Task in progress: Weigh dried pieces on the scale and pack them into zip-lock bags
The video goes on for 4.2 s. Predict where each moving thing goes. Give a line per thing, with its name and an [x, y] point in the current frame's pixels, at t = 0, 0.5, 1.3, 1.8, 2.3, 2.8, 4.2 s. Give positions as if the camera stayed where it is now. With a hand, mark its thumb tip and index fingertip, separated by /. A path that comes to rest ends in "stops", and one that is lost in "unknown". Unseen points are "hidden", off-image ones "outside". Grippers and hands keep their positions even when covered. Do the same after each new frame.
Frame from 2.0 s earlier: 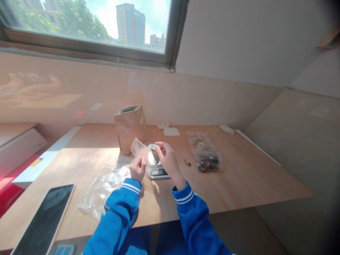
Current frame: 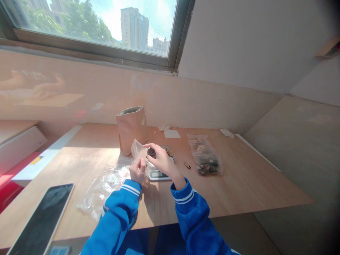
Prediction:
tan dried piece: hidden hidden [158, 153] [159, 151] [143, 146] [140, 148] hidden
curled dried piece: [170, 151] [170, 151] [170, 151] [170, 151] [170, 151] [170, 151] [135, 152]
left hand: [143, 159]/[143, 168] [133, 156]/[136, 166] [132, 156]/[135, 166] [133, 156]/[136, 165] [136, 156]/[138, 165] [138, 156]/[139, 165] [133, 156]/[137, 164]
right hand: [150, 155]/[143, 148] [154, 144]/[149, 141] [159, 153]/[156, 152] [161, 150]/[158, 150] [147, 141]/[143, 143] [141, 148]/[140, 151] [135, 151]/[135, 147]

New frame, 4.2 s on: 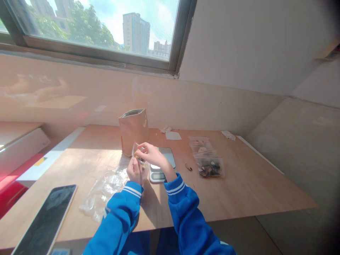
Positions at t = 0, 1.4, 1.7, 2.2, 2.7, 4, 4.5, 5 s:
clear zip-lock bag: [140, 161] [164, 177] [164, 179] stops
right hand: [137, 153]/[136, 149] [179, 166]/[173, 166] [179, 168]/[177, 169] [185, 168]/[178, 167] [184, 169]/[180, 169] [181, 169]/[178, 169] [178, 170]/[176, 170] [177, 170]/[176, 171]

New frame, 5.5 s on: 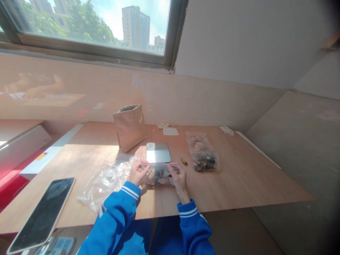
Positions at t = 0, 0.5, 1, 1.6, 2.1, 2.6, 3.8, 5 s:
clear zip-lock bag: [158, 174] [158, 174] [159, 175] [158, 175] [157, 176] [157, 175] [202, 175] [208, 175]
left hand: [150, 166]/[149, 166] [152, 166]/[151, 167] [154, 167]/[153, 168] [155, 167]/[154, 168] [156, 169]/[155, 171] [156, 168]/[154, 170] [144, 161]/[152, 176] [129, 147]/[124, 142]
right hand: [169, 165]/[169, 166] [165, 167]/[165, 168] [164, 167]/[165, 169] [161, 169]/[161, 170] [158, 170]/[158, 171] [161, 169]/[159, 171] [217, 158]/[210, 168] [184, 162]/[178, 162]

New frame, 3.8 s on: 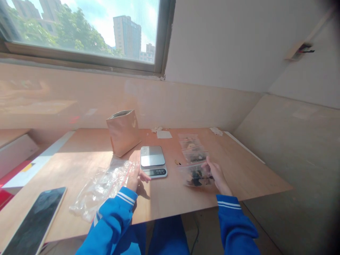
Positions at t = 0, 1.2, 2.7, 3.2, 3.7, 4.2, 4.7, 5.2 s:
brown paper pouch with red label: [124, 132] [126, 133] [135, 152] [136, 154] [136, 153] [135, 148] [133, 141] [133, 140]
left hand: [139, 164]/[148, 179] [123, 152]/[118, 147] [125, 153]/[123, 150] [123, 152]/[122, 149] stops
right hand: [207, 157]/[202, 167] [178, 163]/[173, 164] unknown

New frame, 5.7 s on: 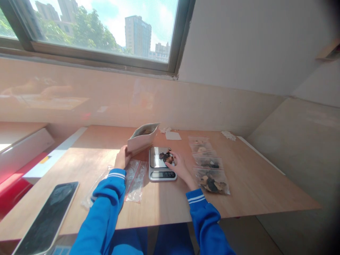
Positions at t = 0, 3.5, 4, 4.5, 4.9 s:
brown paper pouch with red label: [142, 140] [144, 150] [143, 147] [142, 139] [142, 137]
handful of dark and tan dried pieces: [167, 157] hidden [160, 158] stops

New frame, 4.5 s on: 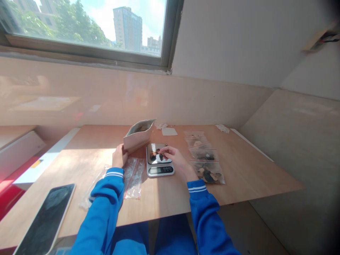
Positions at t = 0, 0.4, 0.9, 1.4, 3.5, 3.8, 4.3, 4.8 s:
brown paper pouch with red label: [139, 137] [138, 135] [137, 135] [138, 135] [141, 148] [141, 148] [141, 141] [139, 135]
brown dried piece: hidden hidden hidden hidden hidden hidden [164, 138] [155, 145]
right hand: [163, 153]/[160, 152] [160, 153]/[157, 150] [171, 153]/[173, 151] [166, 156]/[172, 153] [142, 153]/[140, 146] [146, 154]/[139, 152] [164, 140]/[162, 139] [156, 146]/[154, 147]

